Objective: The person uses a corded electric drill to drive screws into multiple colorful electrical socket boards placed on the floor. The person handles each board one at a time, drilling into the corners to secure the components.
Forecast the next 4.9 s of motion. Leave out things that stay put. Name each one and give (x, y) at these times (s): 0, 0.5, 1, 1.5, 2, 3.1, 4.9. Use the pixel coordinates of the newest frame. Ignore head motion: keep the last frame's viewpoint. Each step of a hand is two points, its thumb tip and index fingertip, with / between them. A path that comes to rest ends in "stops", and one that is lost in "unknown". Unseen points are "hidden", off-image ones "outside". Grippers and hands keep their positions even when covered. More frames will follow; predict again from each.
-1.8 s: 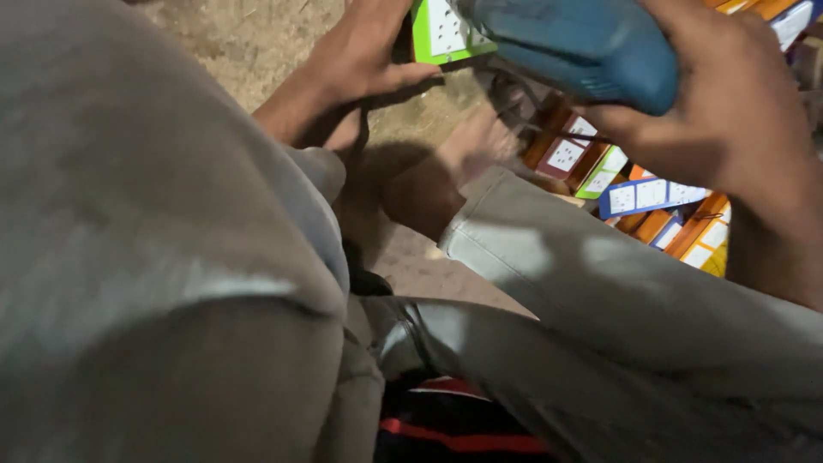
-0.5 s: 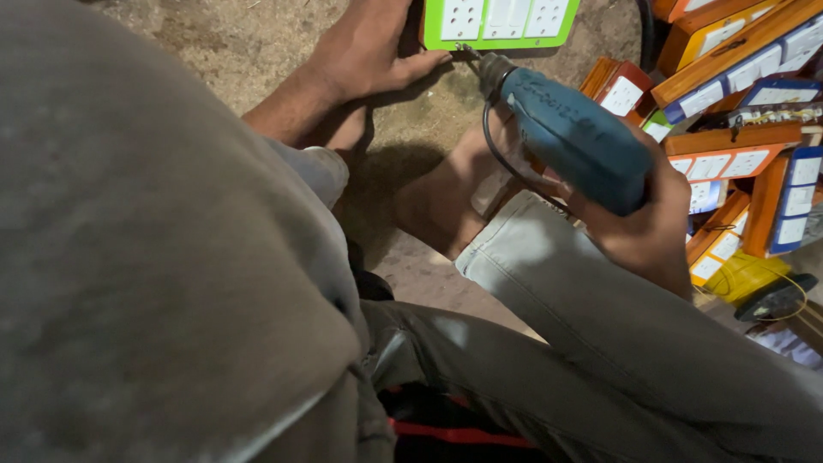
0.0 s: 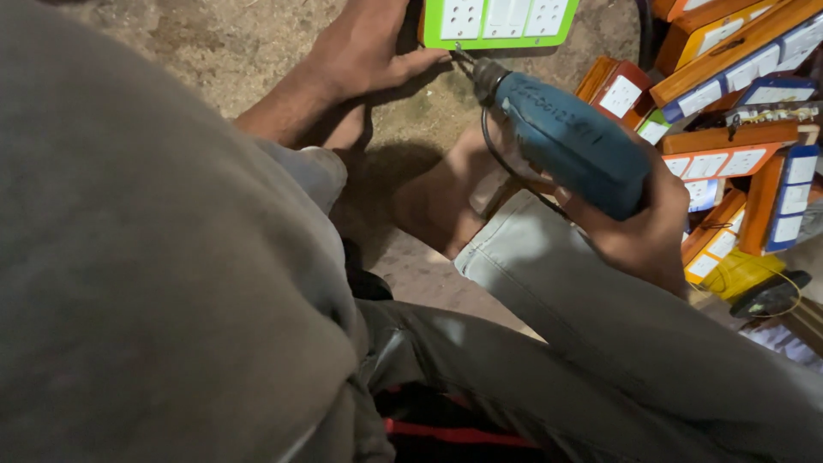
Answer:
blue corded electric drill: (570, 139) (573, 136) (573, 140) (571, 129) (570, 137) (648, 148) (617, 176)
green socket board: (499, 18) (498, 17) (497, 20) (498, 25) hidden outside hidden
right hand: (562, 192)/(598, 134) (562, 190)/(599, 128) (561, 193)/(594, 131) (555, 184)/(590, 115) (567, 190)/(596, 134) (606, 184)/(625, 162) (595, 205)/(635, 164)

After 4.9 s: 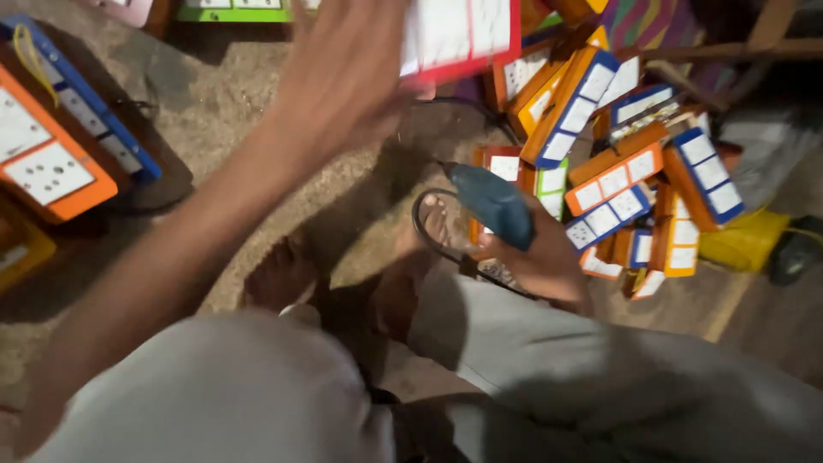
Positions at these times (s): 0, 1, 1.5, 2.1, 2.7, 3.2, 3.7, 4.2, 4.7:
blue corded electric drill: (492, 203) (475, 188) (473, 191) (475, 188) (459, 152) (451, 156) (457, 147) (460, 146) (461, 180)
red socket board: (450, 32) (334, 161) (334, 162) (337, 162) (338, 165) (334, 179) (353, 187) (349, 182) (334, 174)
left hand: (407, 89)/outside (337, 197)/(292, 145) (339, 198)/(293, 148) (340, 198)/(293, 147) (341, 197)/(302, 141) (335, 199)/(300, 149) (345, 203)/(306, 136) (356, 201)/(312, 136) (352, 198)/(311, 146)
right hand: (488, 231)/(501, 189) (467, 233)/(473, 208) (465, 236)/(469, 216) (464, 234)/(469, 211) (480, 194)/(466, 135) (487, 193)/(450, 131) (491, 181)/(491, 147) (500, 186)/(499, 134) (490, 223)/(463, 158)

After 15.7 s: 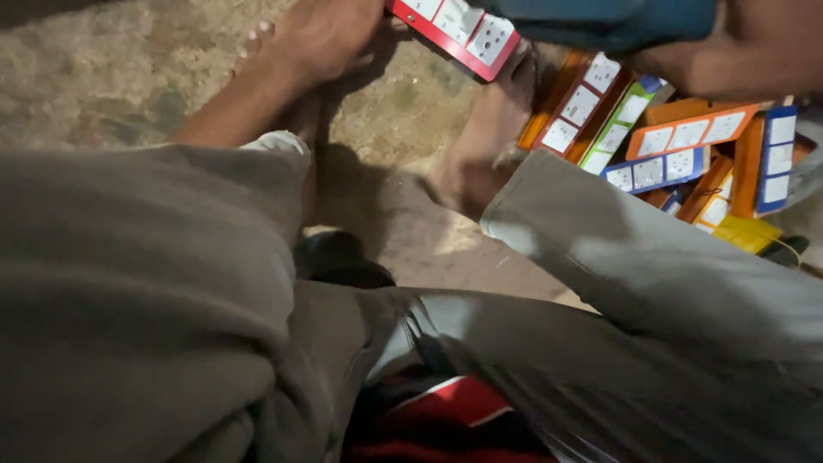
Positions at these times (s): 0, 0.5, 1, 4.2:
blue corded electric drill: hidden (546, 58) (549, 50) (623, 18)

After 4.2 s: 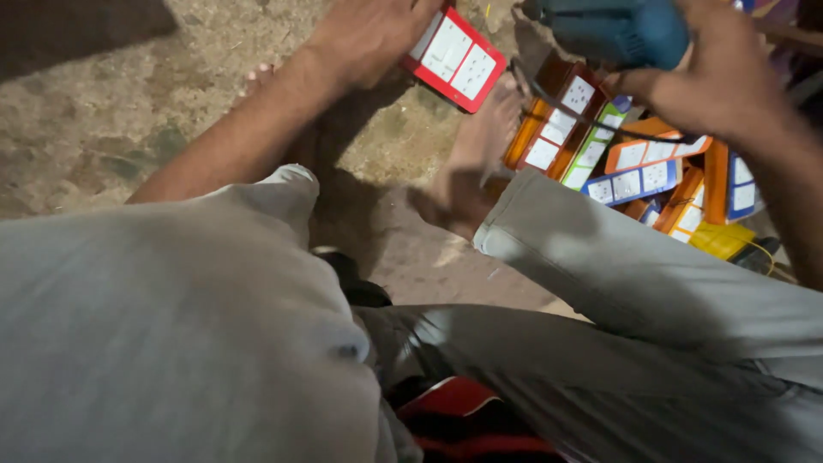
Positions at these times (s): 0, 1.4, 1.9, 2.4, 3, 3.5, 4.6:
blue corded electric drill: (611, 28) outside (600, 48) (573, 3) (694, 63) (592, 95) (594, 89)
right hand: (622, 87)/(638, 13) (585, 62)/outside (601, 113)/(626, 17) (594, 72)/outside (666, 123)/(684, 81) (590, 151)/(588, 122) (588, 146)/(584, 114)

